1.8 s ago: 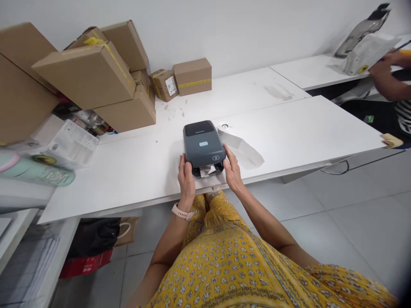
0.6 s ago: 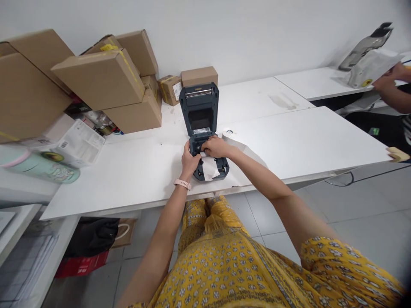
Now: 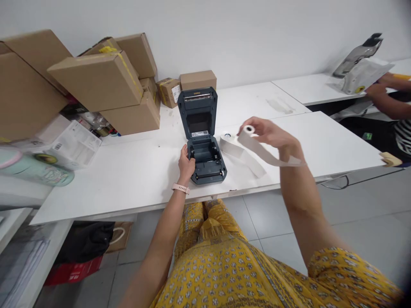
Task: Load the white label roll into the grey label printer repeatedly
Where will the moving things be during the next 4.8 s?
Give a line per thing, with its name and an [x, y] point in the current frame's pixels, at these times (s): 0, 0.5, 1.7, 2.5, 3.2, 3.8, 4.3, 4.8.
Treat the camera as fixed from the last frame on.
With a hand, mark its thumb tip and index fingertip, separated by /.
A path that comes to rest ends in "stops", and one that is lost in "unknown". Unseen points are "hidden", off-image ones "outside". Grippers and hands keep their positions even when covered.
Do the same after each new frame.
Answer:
large white label roll: [227, 142] [227, 142] hidden [201, 153] stops
small white label roll: [247, 134] [241, 150] [236, 152] stops
left hand: [193, 160]/[186, 144] [193, 159]/[186, 144] [194, 159]/[186, 143] [193, 160]/[186, 144] [194, 160]/[186, 144] [195, 159]/[188, 148] [203, 170]/[191, 160] [204, 175]/[192, 163]
right hand: [245, 141]/[240, 132] [237, 155]/[240, 148] unknown

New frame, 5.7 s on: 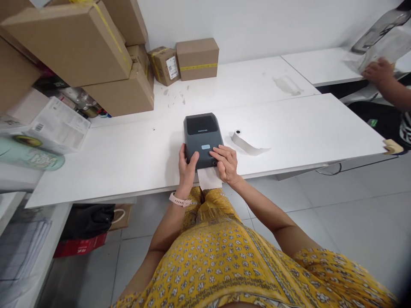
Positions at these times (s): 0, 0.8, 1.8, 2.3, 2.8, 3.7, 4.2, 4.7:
grey label printer: [203, 139] [204, 141] [201, 139] [203, 141] [203, 134] [200, 122] [201, 122] [201, 126]
large white label roll: [202, 138] [202, 138] [202, 138] [202, 138] [202, 138] [201, 137] [202, 138] [254, 108]
left hand: [196, 151]/[185, 141] [208, 179]/[207, 178] [180, 163]/[182, 162] [188, 160]/[186, 149] [175, 132]/[171, 121] [190, 144]/[184, 135] stops
right hand: [220, 162]/[209, 152] [223, 157]/[209, 154] [206, 149]/[204, 153] [226, 156]/[223, 144] [225, 121]/[224, 97] [202, 140]/[193, 130] [202, 145]/[191, 134] [252, 122]/[243, 82]

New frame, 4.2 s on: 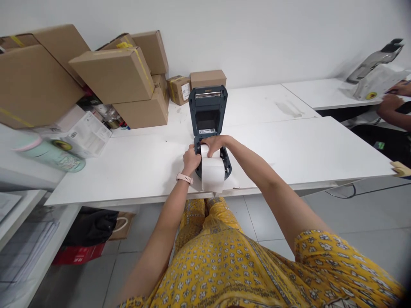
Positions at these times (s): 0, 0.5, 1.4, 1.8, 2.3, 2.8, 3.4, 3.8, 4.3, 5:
large white label roll: [209, 151] [257, 127] [261, 145] stops
small white label roll: [242, 150] [242, 150] [242, 150] [242, 150] [240, 149] [209, 155] stops
right hand: [209, 158]/[200, 147] [255, 139]/[248, 106] [262, 150]/[263, 132] [249, 158]/[247, 146] [237, 150]/[238, 149] [209, 156]/[208, 153] unknown

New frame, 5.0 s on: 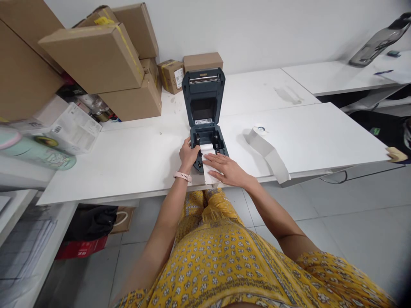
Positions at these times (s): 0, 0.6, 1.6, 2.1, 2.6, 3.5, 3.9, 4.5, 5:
grey label printer: [205, 129] [205, 129] [206, 130] [206, 128] [207, 130] [208, 143] stops
left hand: [197, 147]/[192, 138] [198, 146]/[193, 137] [199, 146]/[193, 138] [218, 167]/[214, 152] [211, 178]/[219, 174] [212, 180]/[208, 165] [210, 174]/[203, 161] unknown
right hand: [209, 173]/[202, 163] [212, 175]/[203, 167] [215, 176]/[206, 172] [233, 120]/[222, 111] [216, 81]/[203, 85] [221, 159]/[210, 151] [222, 159]/[211, 151] [223, 157]/[211, 150] [211, 154]/[208, 154]

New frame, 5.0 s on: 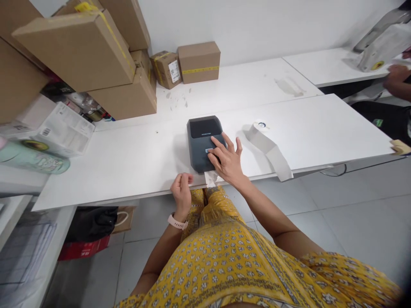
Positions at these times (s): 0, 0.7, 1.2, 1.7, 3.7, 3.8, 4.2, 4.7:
grey label printer: [206, 144] [205, 136] [204, 129] stops
large white label roll: [259, 131] [259, 131] [259, 131] [259, 131] hidden [245, 123] [204, 138] [204, 141]
small white label roll: [206, 147] [206, 147] [206, 147] [207, 147] [239, 145] stops
left hand: [188, 173]/[194, 177] [192, 135]/[184, 123] [197, 146]/[190, 129] [192, 149]/[186, 128] stops
right hand: [210, 155]/[207, 154] [222, 94]/[221, 68] [204, 119]/[197, 117] [205, 147]/[198, 141] unknown

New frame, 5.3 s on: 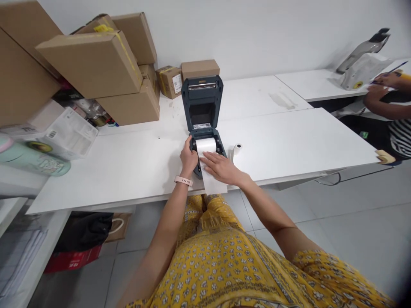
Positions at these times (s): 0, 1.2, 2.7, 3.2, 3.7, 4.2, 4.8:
grey label printer: [205, 133] [204, 133] [208, 143] [208, 148] stops
left hand: [194, 152]/[192, 135] [200, 150]/[193, 141] [208, 169]/[189, 156] [204, 167]/[191, 156] [200, 163]/[190, 156] [215, 186]/[214, 185] [192, 178]/[191, 179]
right hand: [205, 168]/[200, 159] [205, 178]/[199, 167] [227, 119]/[213, 112] [223, 166]/[214, 154] [223, 168]/[213, 159] [226, 165]/[214, 159] [211, 159]/[207, 157]

